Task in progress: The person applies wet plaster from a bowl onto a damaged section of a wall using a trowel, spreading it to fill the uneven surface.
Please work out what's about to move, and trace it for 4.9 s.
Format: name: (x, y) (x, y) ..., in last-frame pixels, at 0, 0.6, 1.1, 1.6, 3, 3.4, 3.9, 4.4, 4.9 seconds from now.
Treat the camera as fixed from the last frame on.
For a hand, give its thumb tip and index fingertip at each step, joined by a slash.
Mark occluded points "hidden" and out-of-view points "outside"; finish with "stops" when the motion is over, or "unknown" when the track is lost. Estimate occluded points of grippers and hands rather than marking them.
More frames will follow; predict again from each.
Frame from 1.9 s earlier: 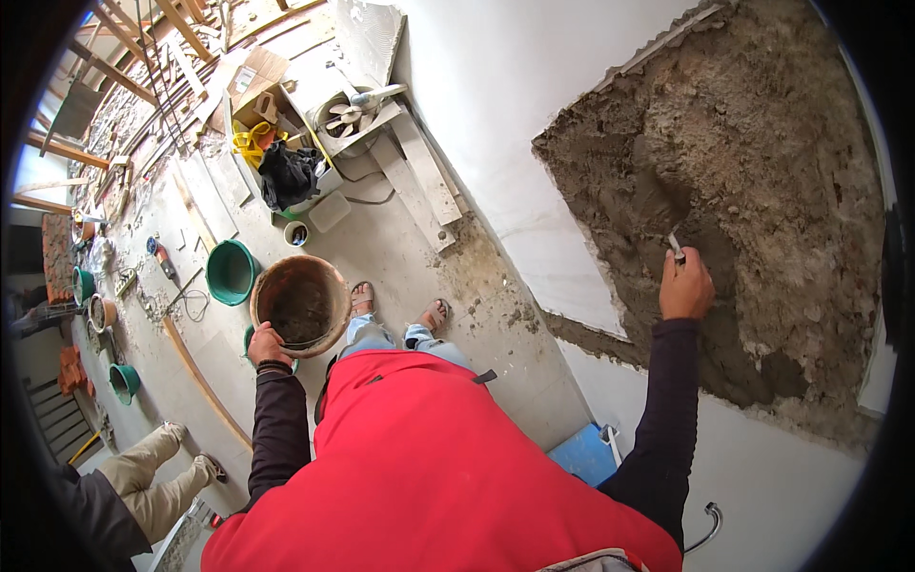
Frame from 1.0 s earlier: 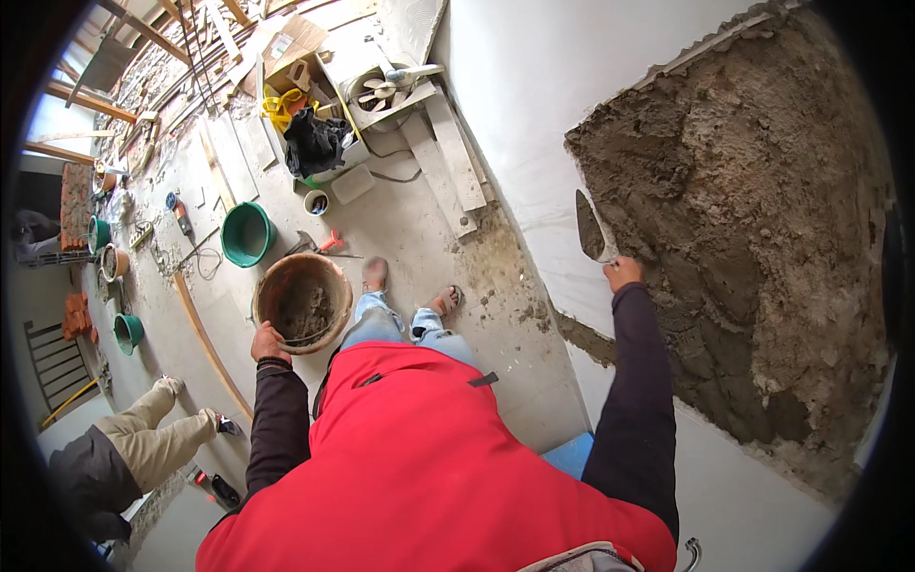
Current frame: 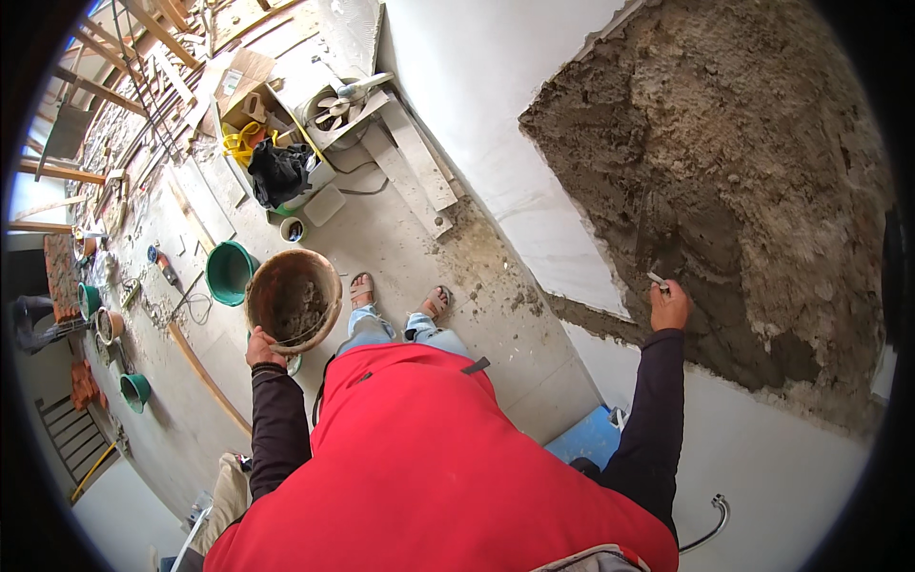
orange-brown plaster bucket: (293, 299) (309, 283) (388, 258) (467, 254) (291, 248) (279, 239) (287, 234) (309, 232) (345, 221)
wooden-handled trowel: (642, 255) (595, 303) (536, 288) (481, 260) (396, 209) (347, 255) (351, 257) (387, 250) (405, 240)
left hand: (261, 333)/(258, 325) (273, 307)/(272, 297) (343, 266)/(349, 257) (403, 253)/(417, 244) (266, 252)/(270, 240) (252, 258)/(257, 241) (261, 243)/(268, 228) (277, 240)/(287, 223) (289, 229)/(295, 211)
right hand: (655, 285)/(663, 283) (633, 340)/(637, 339) (570, 342)/(573, 325) (498, 298)/(498, 295) (409, 242)/(432, 243) (366, 272)/(377, 286) (364, 269)/(383, 269) (398, 263)/(417, 265) (438, 280)/(453, 279)

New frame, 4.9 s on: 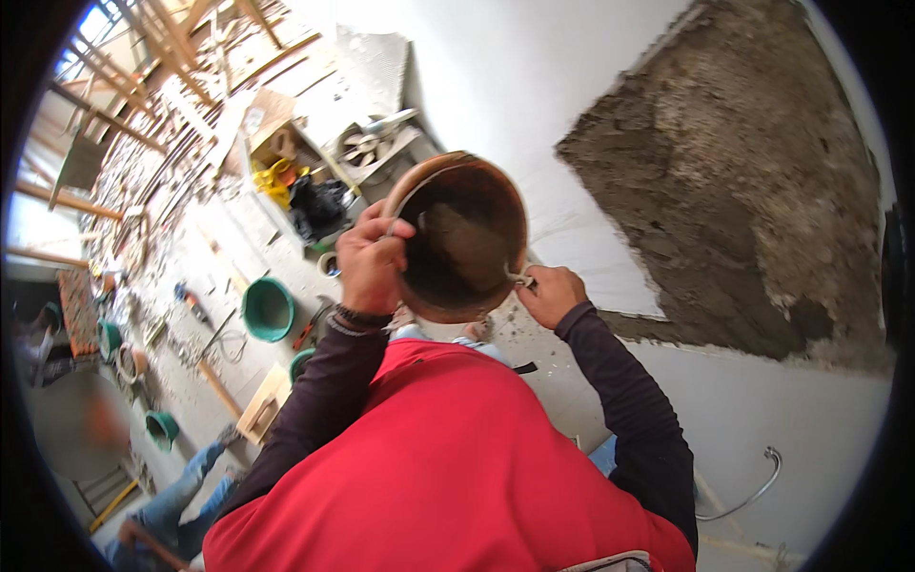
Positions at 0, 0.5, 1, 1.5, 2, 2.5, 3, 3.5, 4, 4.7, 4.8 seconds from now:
orange-brown plaster bucket: (456, 237) (443, 256) (479, 266) (538, 264) (485, 256) (457, 246) (461, 253) (468, 259) (444, 246) (402, 266) (389, 275)
wooden-handled trowel: (486, 257) (675, 269) (677, 234) (554, 270) (509, 282) (474, 279) (479, 277) (488, 272) (470, 276) (568, 255) (646, 235)
left hand: (399, 247)/(407, 229) (401, 277)/(408, 261) (447, 275)/(455, 262) (508, 279)/(527, 263) (440, 272)/(459, 252) (428, 263)/(444, 242) (425, 269)/(440, 249) (432, 281)/(450, 260) (384, 268)/(398, 243) (354, 292)/(357, 275) (347, 300)/(348, 282)
right hand: (521, 290)/(531, 288) (712, 301)/(713, 298) (716, 266)/(720, 251) (574, 281)/(577, 278) (546, 308)/(543, 292) (510, 291)/(522, 297) (496, 279)/(507, 284) (503, 282)/(513, 284) (509, 293)/(511, 284) (640, 288)/(652, 284) (690, 277)/(696, 273)

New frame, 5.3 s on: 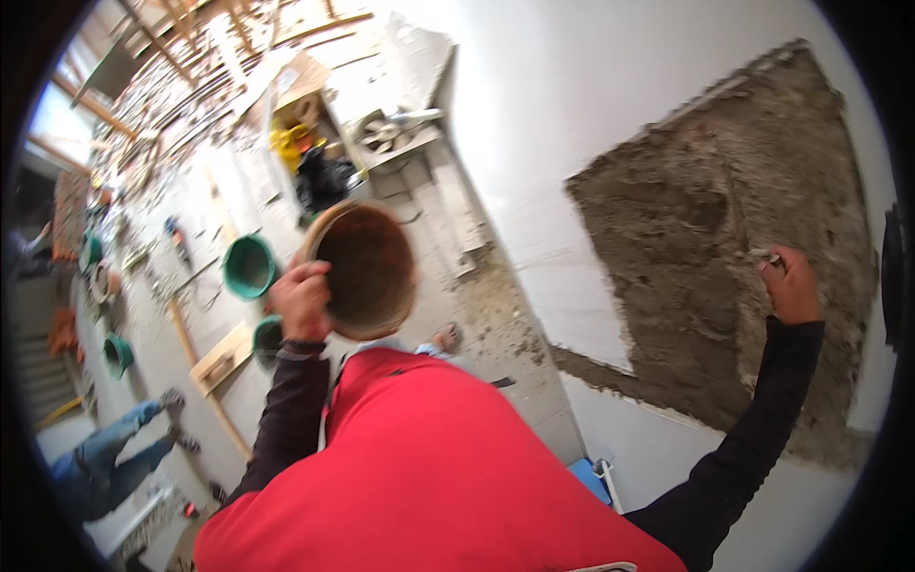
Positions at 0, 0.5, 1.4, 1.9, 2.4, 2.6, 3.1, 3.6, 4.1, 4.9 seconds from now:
orange-brown plaster bucket: (359, 269) (469, 257) (477, 261) (471, 267) (445, 254) (418, 251) (313, 275) (310, 284) (344, 263) (333, 282)
wooden-handled trowel: (743, 229) (521, 264) (528, 276) (475, 294) (477, 272) (528, 270) (751, 184) (663, 201) (718, 254) (709, 240)
left hand: (322, 281)/(326, 268) (426, 259)/(442, 246) (433, 270)/(454, 254) (413, 268)/(437, 252) (377, 259)/(391, 241) (347, 261)/(358, 244) (275, 300)/(275, 285) (267, 309)/(266, 294) (297, 286)/(298, 270) (290, 308)/(289, 292)
right hand: (760, 266)/(764, 266) (539, 273)/(543, 272) (545, 287)/(568, 294) (485, 315)/(491, 304) (523, 311)/(534, 306) (592, 313)/(607, 313) (764, 227)/(766, 239) (672, 234)/(673, 241) (730, 294)/(735, 299) (714, 280)/(712, 284)

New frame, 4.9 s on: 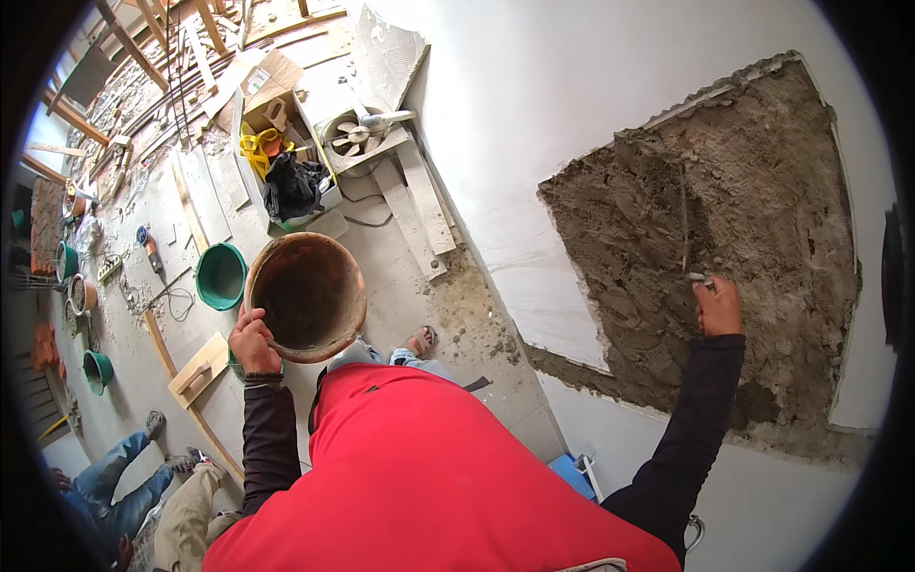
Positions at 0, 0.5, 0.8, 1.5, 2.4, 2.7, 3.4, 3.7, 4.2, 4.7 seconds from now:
orange-brown plaster bucket: (305, 297) (305, 303) (325, 293) (357, 279) (424, 253) (407, 236) (479, 245) (518, 260) (547, 287) (542, 296)
wooden-handled trowel: (686, 243) (637, 244) (671, 274) (664, 294) (507, 255) (456, 265) (502, 262) (536, 255) (526, 276) (509, 296)
left hand: (264, 327)/(262, 310) (264, 331)/(263, 315) (279, 319)/(277, 302) (310, 292)/(317, 279) (382, 260)/(398, 253) (366, 231)/(380, 229) (418, 245)/(438, 239) (445, 251)/(467, 243) (490, 263)/(510, 259) (491, 272)/(511, 269)
right hand: (692, 284)/(690, 287) (646, 273)/(652, 276) (685, 305)/(688, 310) (699, 337)/(709, 330) (513, 284)/(522, 282) (481, 307)/(487, 302) (501, 296)/(502, 297) (511, 290)/(511, 290) (527, 321)/(525, 314) (519, 341)/(523, 334)

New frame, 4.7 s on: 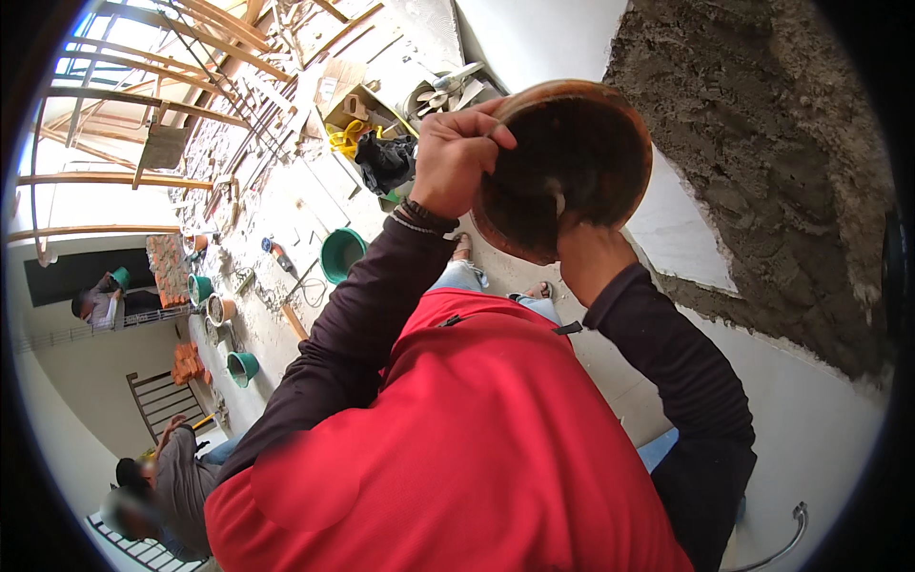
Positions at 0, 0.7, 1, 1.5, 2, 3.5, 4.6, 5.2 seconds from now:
orange-brown plaster bucket: (560, 170) (459, 88) (443, 100) (526, 135) (548, 161) (515, 90) (524, 107) (535, 117)
wooden-handled trowel: (553, 190) (522, 134) (518, 153) (573, 239) (546, 242) (499, 162) (518, 184) (523, 166)
left hand: (487, 156)/(507, 147) (398, 90)/(420, 82) (397, 97)/(413, 93) (464, 125)/(481, 133) (465, 132)/(494, 140) (458, 55)/(480, 51) (465, 74)/(488, 74) (474, 71)/(482, 73)
right hand: (578, 241)/(583, 234) (504, 186)/(511, 183) (491, 187)/(496, 183) (567, 258)/(559, 267) (529, 268)/(523, 274) (492, 173)/(482, 193) (511, 183)/(508, 204) (473, 230)/(478, 225)

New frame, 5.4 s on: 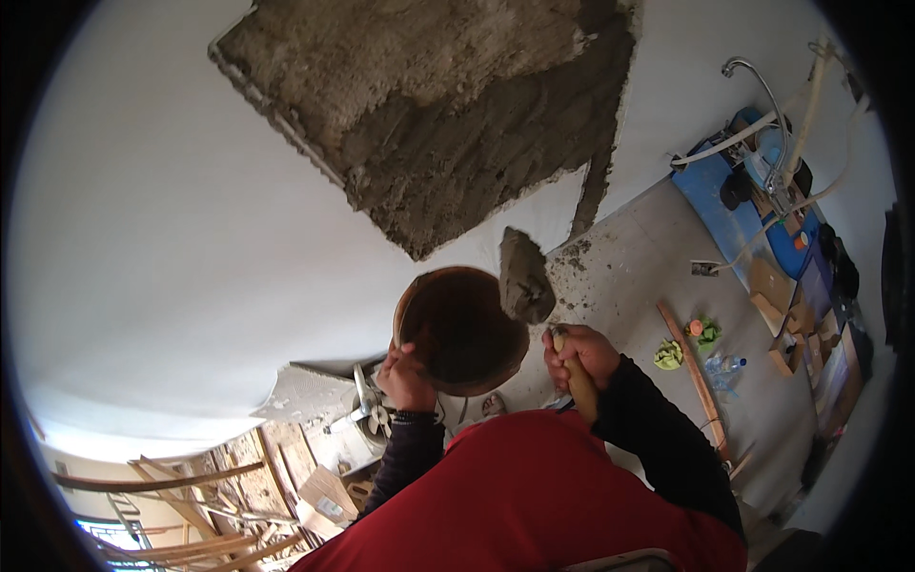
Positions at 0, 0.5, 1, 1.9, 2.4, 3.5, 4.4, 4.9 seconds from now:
orange-brown plaster bucket: (459, 330) (397, 381) (406, 371) (454, 317) (428, 309) (442, 308) (392, 365) (373, 357)
wooden-handled trowel: (535, 295) (667, 129) (476, 208) (492, 353) (489, 318) (481, 324) (630, 130) (436, 224)
left hand: (408, 358)/(411, 354) (364, 409)/(361, 396) (366, 393)/(366, 385) (402, 367)/(410, 353) (393, 357)/(397, 340) (399, 359)/(398, 344) (347, 392)/(347, 385) (332, 376)/(334, 370)
right hand: (564, 354)/(554, 344) (597, 98)/(613, 107) (466, 275)/(471, 262) (499, 360)/(507, 365) (501, 343)/(501, 337) (526, 357)/(528, 346) (544, 115)/(566, 118) (432, 292)/(434, 276)

